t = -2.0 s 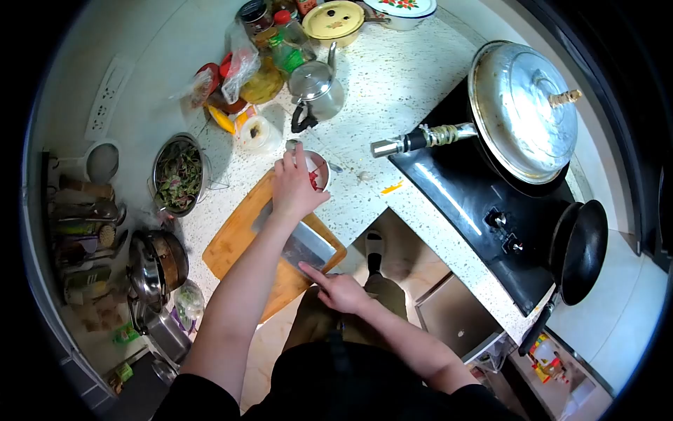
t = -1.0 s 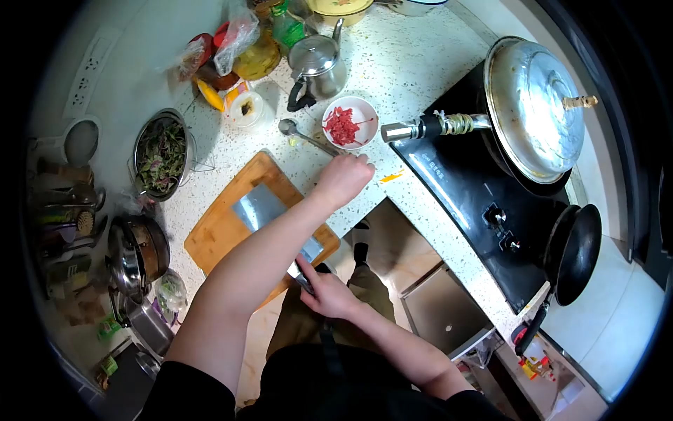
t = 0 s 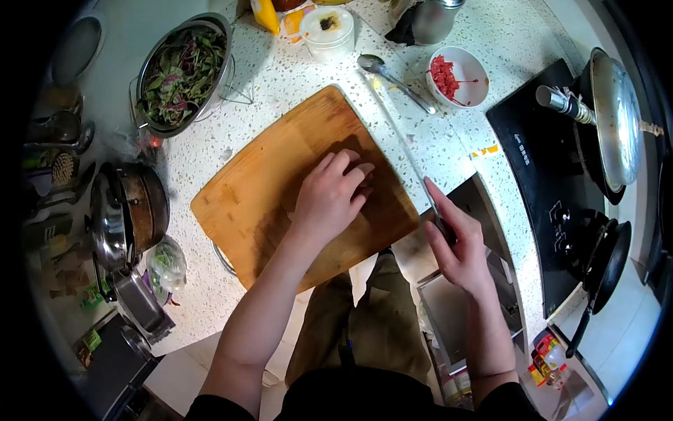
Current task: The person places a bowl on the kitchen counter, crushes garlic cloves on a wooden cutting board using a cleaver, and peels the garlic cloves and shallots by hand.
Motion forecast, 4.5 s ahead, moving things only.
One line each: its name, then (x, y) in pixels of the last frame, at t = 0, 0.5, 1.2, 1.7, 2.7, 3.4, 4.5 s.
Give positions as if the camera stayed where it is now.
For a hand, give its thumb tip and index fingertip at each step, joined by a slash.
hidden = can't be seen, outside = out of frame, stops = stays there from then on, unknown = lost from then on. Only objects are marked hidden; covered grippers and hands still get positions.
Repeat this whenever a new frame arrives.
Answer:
steel cleaver: (406, 147) (355, 136) stops
crushed garlic clove: hidden (309, 197) (319, 193) (323, 194) (334, 186) (338, 191) (332, 206)
left hand: (364, 192)/(368, 168) (304, 207)/(305, 185) (308, 200)/(308, 183) (318, 202)/(316, 193) (323, 194)/(322, 177) (326, 197)/(321, 191) (315, 203)/(319, 190)
right hand: (429, 226)/(428, 181) (388, 186)/(371, 159) (326, 200)/(325, 189) (333, 198)/(331, 191) (338, 196)/(340, 180) (338, 197)/(342, 189) (335, 215)/(343, 199)

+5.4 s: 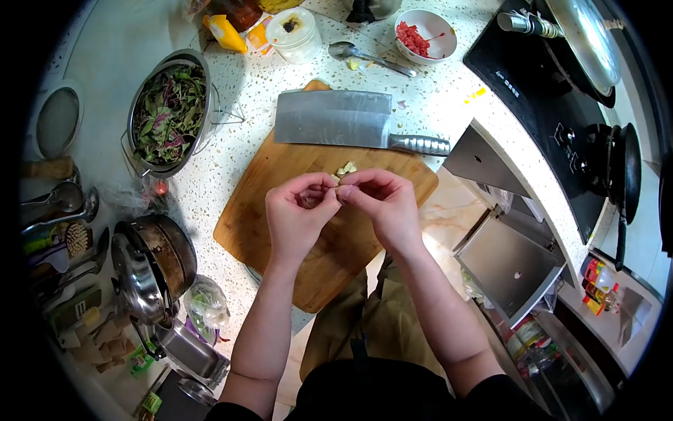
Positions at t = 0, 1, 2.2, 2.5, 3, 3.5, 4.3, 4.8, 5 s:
steel cleaver: (354, 120) (355, 116) (365, 167) (359, 166) (358, 117) (353, 111) (353, 105) stops
crushed garlic clove: (336, 187) (330, 156) (333, 147) (331, 154) (323, 164) (319, 168) (342, 175) (353, 168) (353, 166)
left hand: (334, 190)/(333, 183) (306, 146)/(301, 140) (331, 158)/(324, 153) (329, 159)/(322, 152) (325, 171)/(310, 153) (320, 173)/(310, 151) (326, 176)/(321, 157) (343, 184)/(342, 167) (346, 181)/(346, 170)
right hand: (344, 190)/(341, 181) (409, 148)/(384, 109) (415, 198)/(412, 182) (404, 196)/(403, 181) (400, 156)/(389, 128) (394, 142)/(382, 117) (348, 184)/(342, 169) (361, 176)/(357, 165) (361, 178)/(353, 165)

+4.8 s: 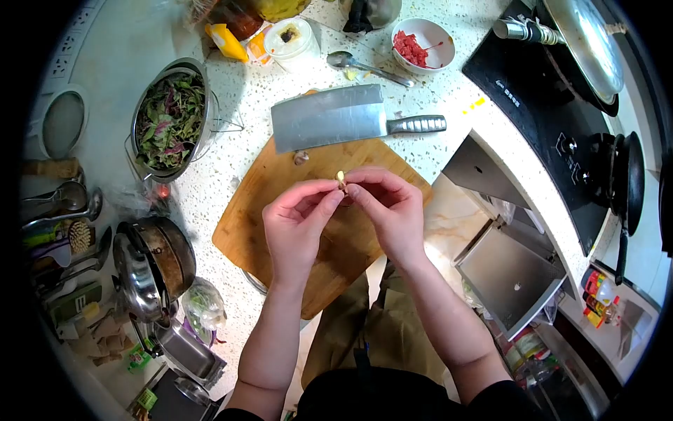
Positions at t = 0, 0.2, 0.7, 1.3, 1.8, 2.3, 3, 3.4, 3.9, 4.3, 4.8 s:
crushed garlic clove: (342, 181) (341, 179) (344, 180) (347, 174) (356, 185) (355, 195) (322, 206) (317, 208) (325, 206) (331, 200) (319, 212)
left hand: (334, 195)/(333, 179) (336, 193)/(336, 182) (339, 193)/(337, 183) (342, 188)/(339, 178) (347, 202)/(343, 197) (336, 208)/(328, 197) (281, 209)/(274, 195) (302, 211)/(301, 202) (304, 213)/(307, 205) (236, 192)/(233, 188) (315, 219)/(311, 204)
right hand: (351, 188)/(348, 177) (351, 190)/(344, 177) (355, 184)/(349, 176) (356, 200)/(357, 181) (363, 190)/(355, 168) (361, 195)/(360, 181) (329, 207)/(326, 192) (322, 214)/(324, 199) (337, 209)/(330, 186) (339, 203)/(333, 186) (326, 213)/(326, 203)

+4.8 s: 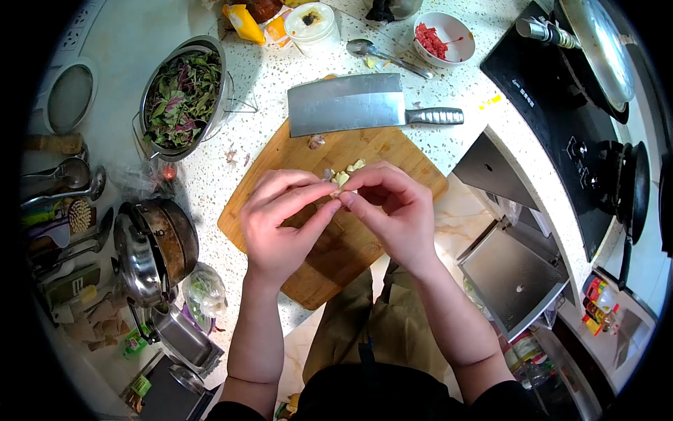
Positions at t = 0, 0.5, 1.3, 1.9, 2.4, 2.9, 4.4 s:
crushed garlic clove: (341, 194) (348, 191) (394, 170) (384, 172) hidden hidden hidden
crushed garlic clove: (356, 165) (356, 165) (356, 165) (356, 165) (353, 171) (353, 182) (372, 163)
left hand: (333, 202)/(331, 186) (330, 194)/(329, 194) (267, 179)/(260, 173) (347, 174)/(340, 162) (351, 180)/(347, 167) (349, 186)/(348, 173) (329, 161)/(330, 154)
right hand: (346, 196)/(346, 186) (351, 199)/(349, 182) (405, 168)/(399, 163) (388, 182)/(392, 177) (372, 186)/(381, 171) (368, 184)/(368, 174) (383, 165)/(376, 144)

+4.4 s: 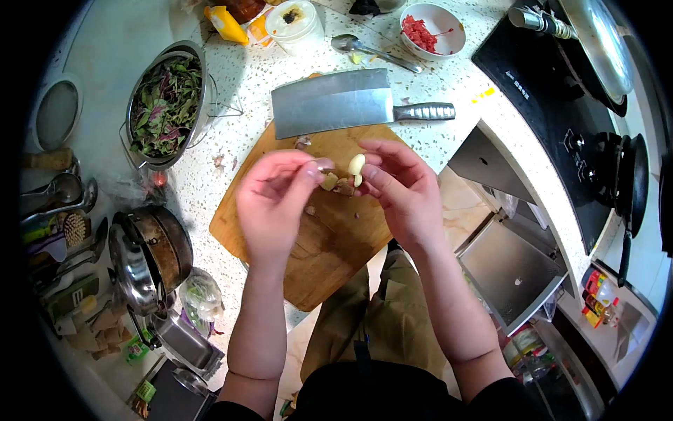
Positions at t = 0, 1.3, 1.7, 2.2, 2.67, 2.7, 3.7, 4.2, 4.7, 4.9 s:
crushed garlic clove: (356, 166) (361, 145) stops
crushed garlic clove: (345, 186) (342, 189) (332, 195) (338, 205) (333, 202) (334, 201) (335, 194) (334, 194) (341, 193) (346, 190)
left hand: (311, 166)/(312, 159) (283, 185)/(269, 173) (321, 211)/(322, 191) (328, 214)/(326, 201) (328, 211)/(319, 205) (328, 212)/(318, 206) (340, 208)/(297, 167) (339, 208)/(294, 168) (349, 200)/(320, 164) (348, 199)/(320, 165)
right hand: (368, 168)/(361, 146) (344, 197)/(347, 181) (347, 202)/(337, 186) (346, 215)/(345, 195) (347, 214)/(348, 200) (347, 214)/(349, 201) (358, 199)/(358, 178) (349, 191)/(357, 180) (355, 190)/(367, 183) (358, 187)/(372, 180)

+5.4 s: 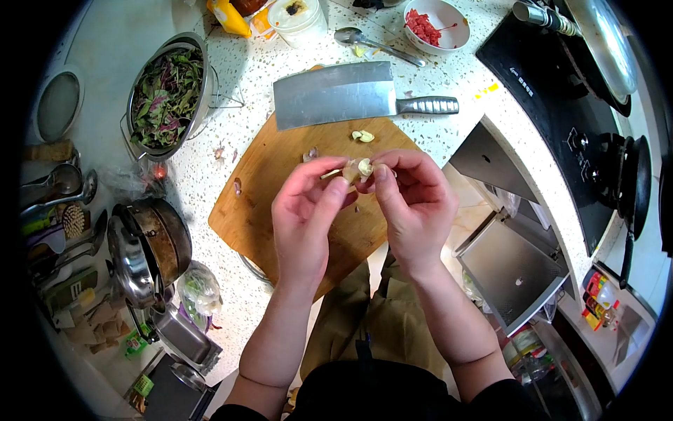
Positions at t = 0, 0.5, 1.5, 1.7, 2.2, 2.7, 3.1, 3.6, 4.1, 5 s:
crushed garlic clove: (357, 169) (356, 179) (358, 182) (354, 180) (351, 180) (350, 178) (351, 177) (350, 174) (361, 182) (362, 182)
left hand: (338, 182)/(334, 157) (336, 185)/(342, 161) (348, 180)/(348, 166) (342, 181)/(340, 168) (340, 183)/(344, 163) (317, 177)/(318, 165) (348, 181)/(344, 170) (342, 184)/(342, 168) (345, 192)/(340, 176) (341, 185)/(338, 179)
right hand: (375, 170)/(376, 162) (375, 180)/(376, 172) (364, 189)/(371, 176) (362, 190)/(366, 169) (363, 182)/(364, 168) (396, 158)/(393, 151) (329, 117)/(329, 108) (360, 194)/(361, 172) (364, 195)/(365, 170) (363, 196)/(360, 176)

